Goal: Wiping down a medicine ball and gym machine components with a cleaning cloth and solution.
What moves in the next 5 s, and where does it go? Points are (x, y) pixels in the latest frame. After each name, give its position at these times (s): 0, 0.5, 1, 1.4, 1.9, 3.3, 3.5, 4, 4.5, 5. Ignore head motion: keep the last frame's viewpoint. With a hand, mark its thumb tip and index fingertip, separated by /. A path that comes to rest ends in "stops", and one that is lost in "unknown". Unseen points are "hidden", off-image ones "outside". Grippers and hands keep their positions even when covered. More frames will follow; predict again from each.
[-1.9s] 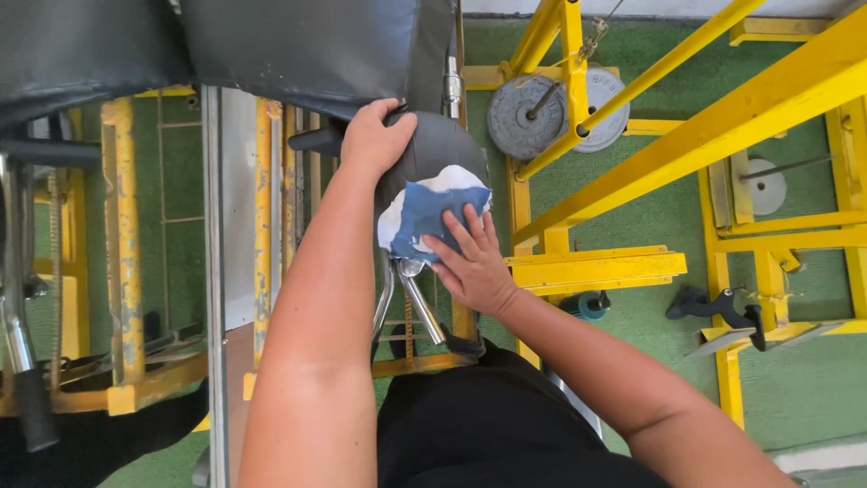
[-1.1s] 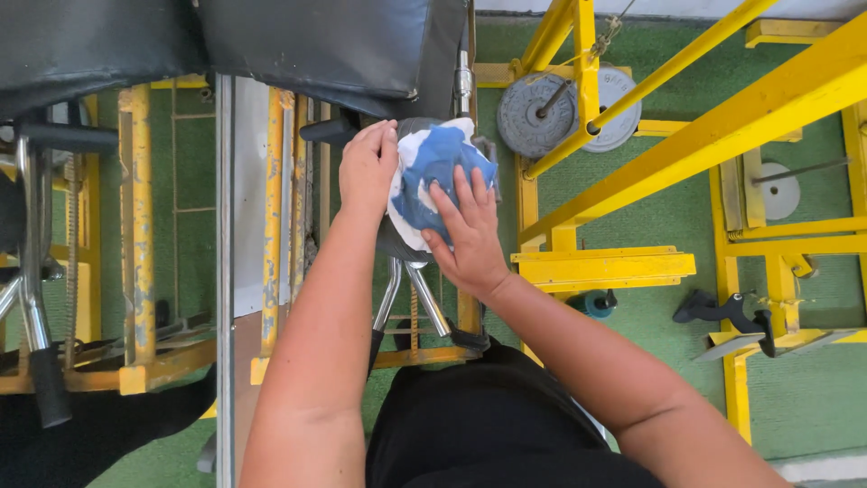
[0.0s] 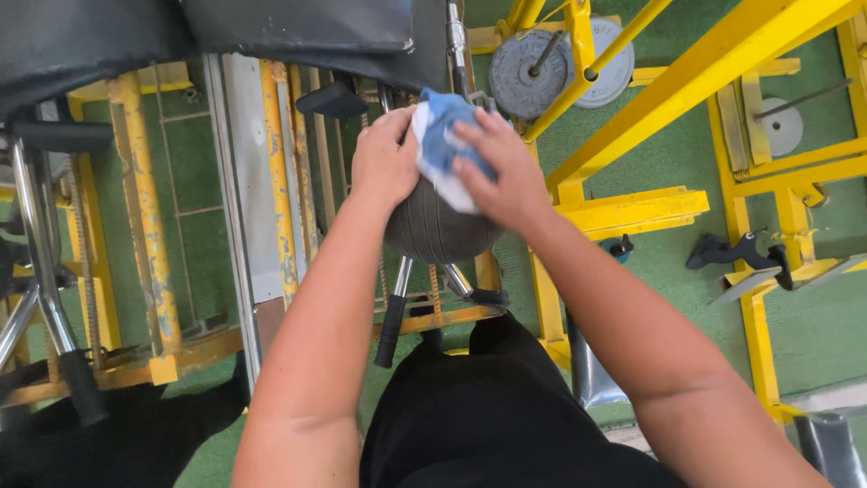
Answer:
dark gray medicine ball: (440, 187) (446, 188) (447, 183) (441, 188) (433, 159) (427, 172) (427, 186) (436, 187) (449, 192) (444, 193)
blue, white and yellow cloth: (450, 146) (457, 164) (458, 159) (480, 112) (501, 111) (448, 173) (440, 163) (472, 178) (465, 162) (429, 127)
left hand: (419, 121)/(414, 110) (431, 131)/(424, 109) (430, 116)/(421, 103) (419, 139)/(404, 119) (354, 133)/(351, 121) (392, 118)/(378, 106) (393, 130)/(378, 116) (400, 137)/(384, 148) (413, 144)/(384, 138) (433, 143)/(394, 130)
right hand: (457, 173)/(458, 132) (448, 206)/(448, 171) (448, 209)/(442, 173) (498, 118)/(480, 121) (501, 111)/(476, 118) (448, 216)/(441, 173) (445, 164)/(432, 132) (479, 209)/(470, 168) (477, 159)/(464, 125) (442, 109)/(426, 99)

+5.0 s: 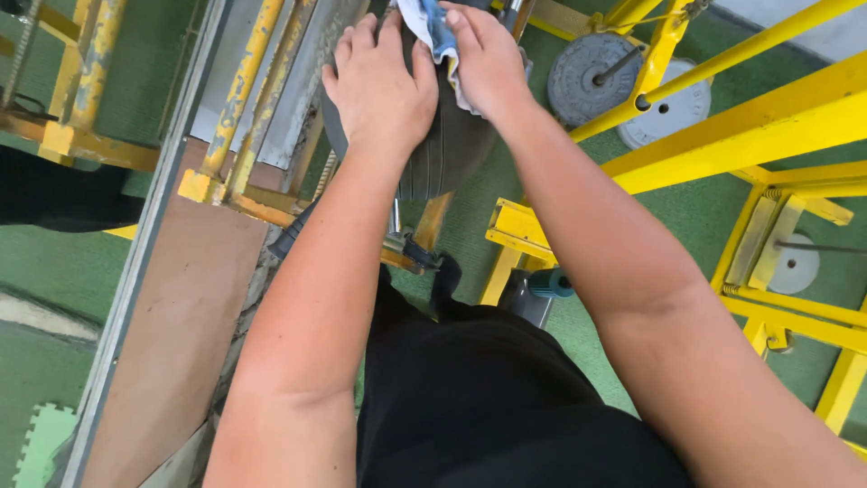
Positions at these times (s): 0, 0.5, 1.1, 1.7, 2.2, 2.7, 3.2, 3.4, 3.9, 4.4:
dark gray medicine ball: (412, 114) (413, 110) (412, 108) (416, 110) (420, 98) (421, 93) (383, 109) (382, 117) (371, 140) (374, 104)
blue, white and yellow cloth: (436, 41) (444, 76) (444, 51) (457, 44) (452, 66) (429, 111) (427, 49) (392, 117) (454, 109) (475, 127)
left hand: (422, 49)/(393, 14) (419, 38)/(395, 11) (413, 34)/(386, 10) (442, 50)/(414, 16) (432, 20)/outside outside (391, 47)/(382, 12) (398, 48)/outside (368, 88)/(361, 37) outside
right hand: (456, 26)/(449, 9) (458, 76)/(453, 39) (453, 47)/(466, 6) (472, 50)/(477, 17) (448, 83)/(467, 31) (388, 165)/(420, 117) (441, 61)/(457, 43) (354, 160)/(382, 115) (460, 113)/(448, 112) (477, 124)/(445, 107)

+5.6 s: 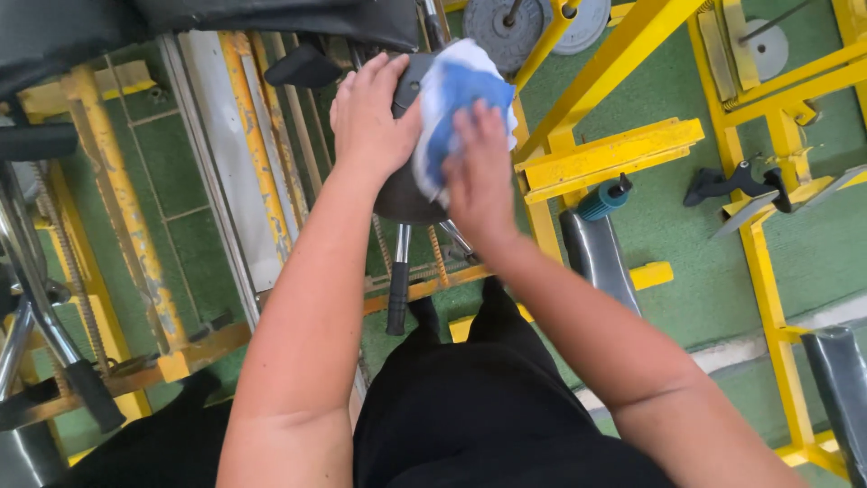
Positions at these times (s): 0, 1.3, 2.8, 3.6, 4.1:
dark gray medicine ball: (421, 141) (438, 151) (434, 137) (434, 145) (443, 144)
blue, white and yellow cloth: (461, 114) (490, 88) (450, 148) (421, 75) (441, 76)
left hand: (417, 109)/(402, 59) (466, 107)/(462, 76) (450, 73)/(439, 48) (479, 139)/(353, 77) (494, 141)/(385, 60)
right hand: (453, 159)/(462, 114) (507, 110)/(506, 91) (449, 205)/(451, 157) (445, 63)/(430, 57) (460, 65)/(449, 53)

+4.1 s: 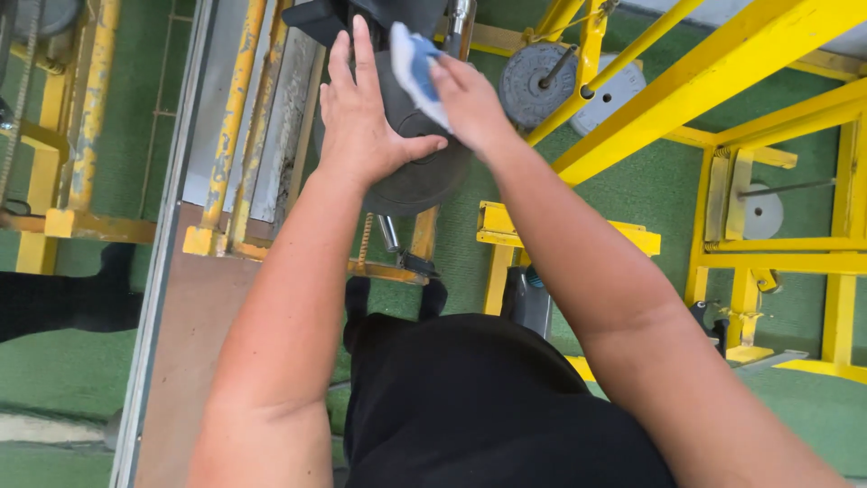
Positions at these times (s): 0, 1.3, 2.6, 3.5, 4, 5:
dark gray medicine ball: (398, 133) (362, 81) (397, 80) stops
blue, white and yellow cloth: (420, 73) (312, 15) (458, 32) (523, 302) (518, 302) (490, 218)
teal spray bottle: (532, 278) (532, 278) (532, 278) (532, 278) (547, 274) (539, 135)
left hand: (436, 146)/(349, 18) (287, 43)/(283, 26) (424, 38)/outside (539, 288)/(549, 255) (536, 288)/(545, 256) (528, 182)/(520, 113)
right hand: (438, 70)/(437, 58) (378, 74)/(430, 42) (519, 72)/(538, 57) (553, 287)/(600, 286) (538, 284)/(572, 279) (513, 169)/(589, 121)

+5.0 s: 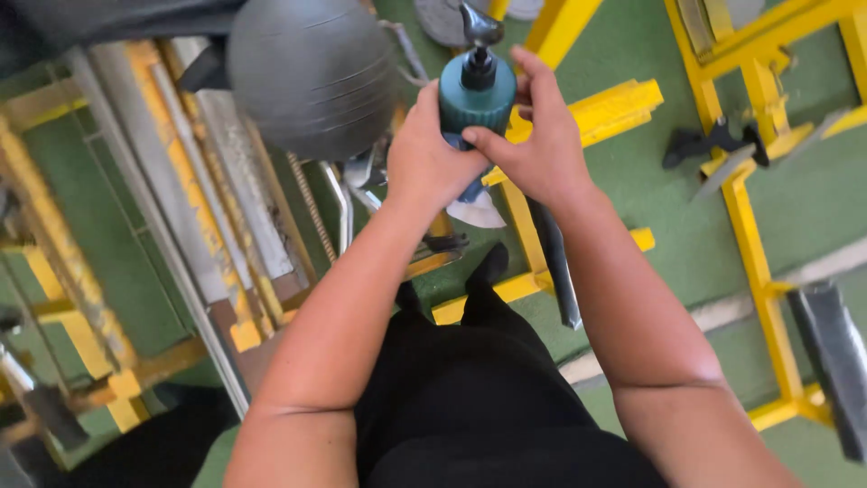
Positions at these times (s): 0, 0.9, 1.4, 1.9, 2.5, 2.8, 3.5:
blue, white and yellow cloth: (473, 197) (372, 228) (363, 212) (392, 197) (554, 212) (588, 233) (557, 242)
teal spray bottle: (477, 92) (327, 132) (310, 125) (359, 102) (600, 135) (614, 177) (563, 188)
left hand: (490, 143)/(446, 79) (366, 168)/(314, 138) (357, 144)/(306, 121) (403, 131)/(355, 88) (586, 180)/(575, 117) (594, 198)/(597, 161) (557, 209)/(538, 185)
right hand: (469, 139)/(519, 51) (315, 113)/(329, 79) unknown

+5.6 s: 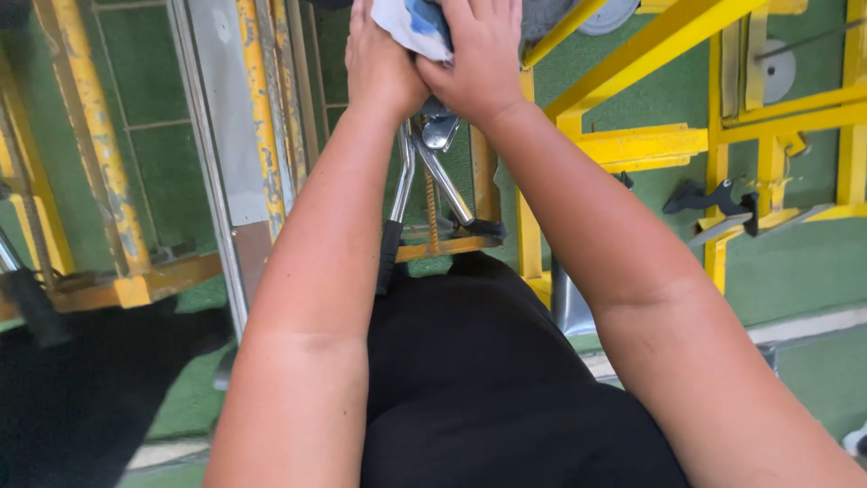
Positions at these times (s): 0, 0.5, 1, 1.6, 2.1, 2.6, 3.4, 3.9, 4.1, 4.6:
dark gray medicine ball: (427, 54) (443, 38) (450, 34) (451, 34) (439, 38) (442, 39) (446, 39) (451, 45) (434, 34) (429, 47)
blue, white and yellow cloth: hidden outside outside (541, 0) (452, 5) (559, 39) outside (538, 7) (469, 17) (457, 26)
left hand: (430, 50)/outside (458, 69)/outside (452, 72)/outside stops

